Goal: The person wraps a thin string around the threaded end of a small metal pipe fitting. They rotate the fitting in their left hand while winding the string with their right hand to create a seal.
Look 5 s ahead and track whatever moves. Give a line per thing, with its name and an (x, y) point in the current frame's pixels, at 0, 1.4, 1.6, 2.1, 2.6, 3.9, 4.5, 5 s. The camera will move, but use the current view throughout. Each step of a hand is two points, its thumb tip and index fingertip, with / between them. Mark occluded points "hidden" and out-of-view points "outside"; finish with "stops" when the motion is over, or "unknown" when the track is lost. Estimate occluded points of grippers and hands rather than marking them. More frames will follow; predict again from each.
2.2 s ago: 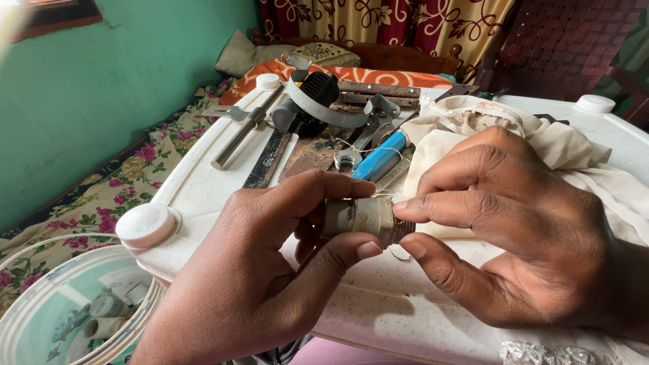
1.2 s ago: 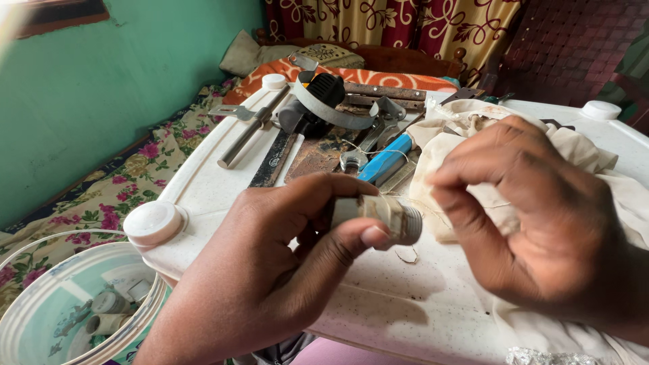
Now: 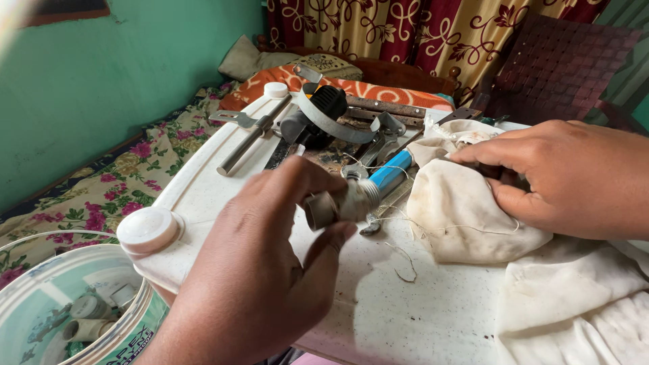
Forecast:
threaded pipe fitting: (343, 203) (371, 235) (373, 236) (372, 234) (371, 234) (367, 232) stops
black-handled screwdriver: (509, 179) (509, 207) (475, 228) (463, 234) (456, 220) (459, 235) stops
left hand: (346, 234)/(333, 196) (350, 247)/(366, 225) (348, 248)/(364, 234) (342, 249)/(351, 243) (341, 247)/(349, 245) (335, 250)/(348, 249) (342, 246)/(344, 244) (351, 247)/(346, 244)
right hand: (481, 188)/(453, 154) (484, 220)/(444, 178) (451, 246)/(408, 226) (443, 254)/(407, 228) (453, 254)/(404, 226) (434, 255)/(401, 230) (438, 245)/(400, 217) (436, 248)/(401, 220)

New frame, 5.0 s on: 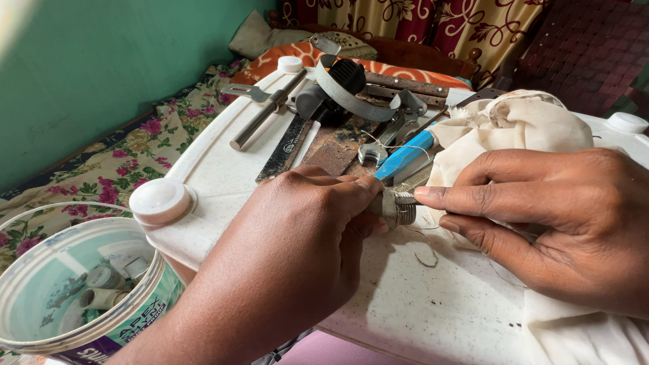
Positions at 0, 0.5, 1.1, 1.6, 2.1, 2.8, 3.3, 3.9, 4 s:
thin white string: (428, 228) (428, 228) (428, 228) (428, 228) (428, 228) (397, 203) (438, 215) (405, 195) (433, 215)
black-handled screwdriver: (487, 218) (477, 223) (519, 180) (487, 204) (484, 218) stops
left hand: (370, 224)/(363, 221) (368, 223)/(364, 220) (373, 223)/(363, 219) (374, 221)/(362, 219) (362, 225)/(360, 217) (357, 226)/(359, 215) (357, 228)/(362, 211) (366, 219)/(367, 203) (367, 220)/(365, 208)
right hand: (458, 228)/(422, 198) (456, 228)/(427, 196) (487, 182)/(474, 158) (457, 212)/(455, 192) (420, 240)/(395, 199) (416, 238)/(403, 209) (422, 236)/(402, 187) (419, 237)/(406, 202) (416, 245)/(403, 179)

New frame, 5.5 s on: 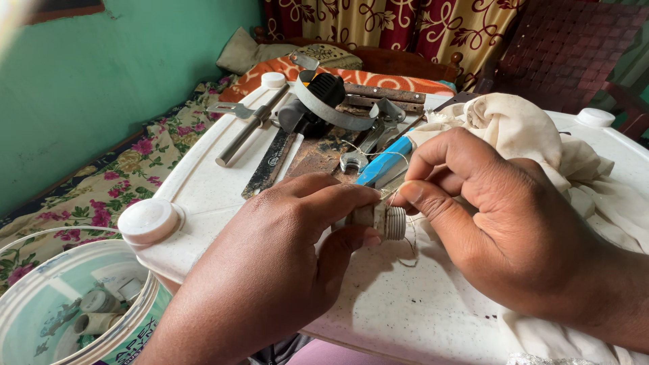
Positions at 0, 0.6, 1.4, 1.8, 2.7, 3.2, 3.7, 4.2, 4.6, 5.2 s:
threaded pipe fitting: (377, 220) (397, 220) (377, 227) (379, 223) (358, 204) (364, 207) (365, 212) (337, 182) (331, 173) (356, 210)
thin white string: (393, 197) (407, 179) (406, 185) (412, 180) (379, 197) (396, 225) (392, 230) (384, 207) (392, 194) (365, 191)
left hand: (362, 236)/(372, 211) (383, 249)/(363, 193) (360, 256)/(361, 217) (359, 250)/(357, 215) (363, 232)/(351, 190) (369, 232)/(345, 200) (360, 235)/(369, 208) (331, 202)/(330, 162) (339, 192)/(325, 161) (345, 197)/(343, 218)
right hand: (417, 197)/(416, 188) (427, 173)/(429, 161) (436, 174)/(436, 159) (456, 161)/(455, 148) (397, 236)/(386, 200) (427, 225)/(393, 200) (417, 227)/(393, 200) (409, 242)/(403, 207) (422, 213)/(412, 183) (385, 250)/(376, 203)

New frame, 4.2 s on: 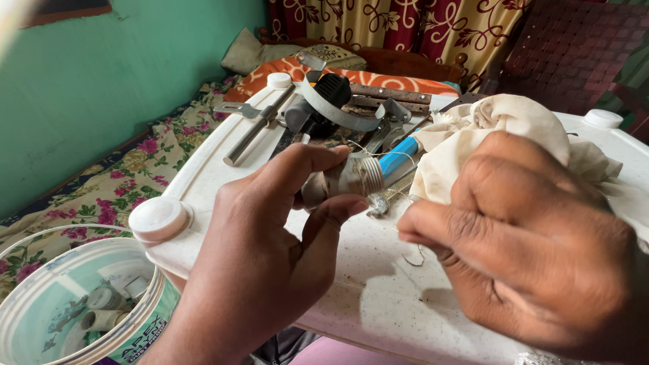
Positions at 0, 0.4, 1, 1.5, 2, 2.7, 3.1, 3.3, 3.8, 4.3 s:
threaded pipe fitting: (345, 180) (339, 171) (364, 209) (365, 201) (355, 189) (356, 186) (361, 197) (359, 197) (361, 202) (334, 170)
thin white string: (391, 206) (399, 193) (373, 189) (405, 226) (394, 208) (412, 212) (432, 225) (408, 226) (412, 234) (400, 200)
left hand: (338, 201)/(337, 160) (347, 190)/(332, 159) (352, 196)/(349, 217) (380, 252)/(381, 175) (341, 210)/(355, 164) (347, 183)/(347, 177) (358, 192)/(363, 187) (381, 221)/(357, 149) (366, 231)/(372, 188) (331, 169)/(324, 161)
right hand: (417, 241)/(412, 206) (430, 213)/(420, 182) (393, 249)/(384, 201) (416, 216)/(398, 180) (403, 215)/(392, 157) (405, 244)/(412, 184) (393, 224)/(390, 187) (406, 211)/(401, 182) (404, 210)/(409, 199) (412, 224)/(424, 209)

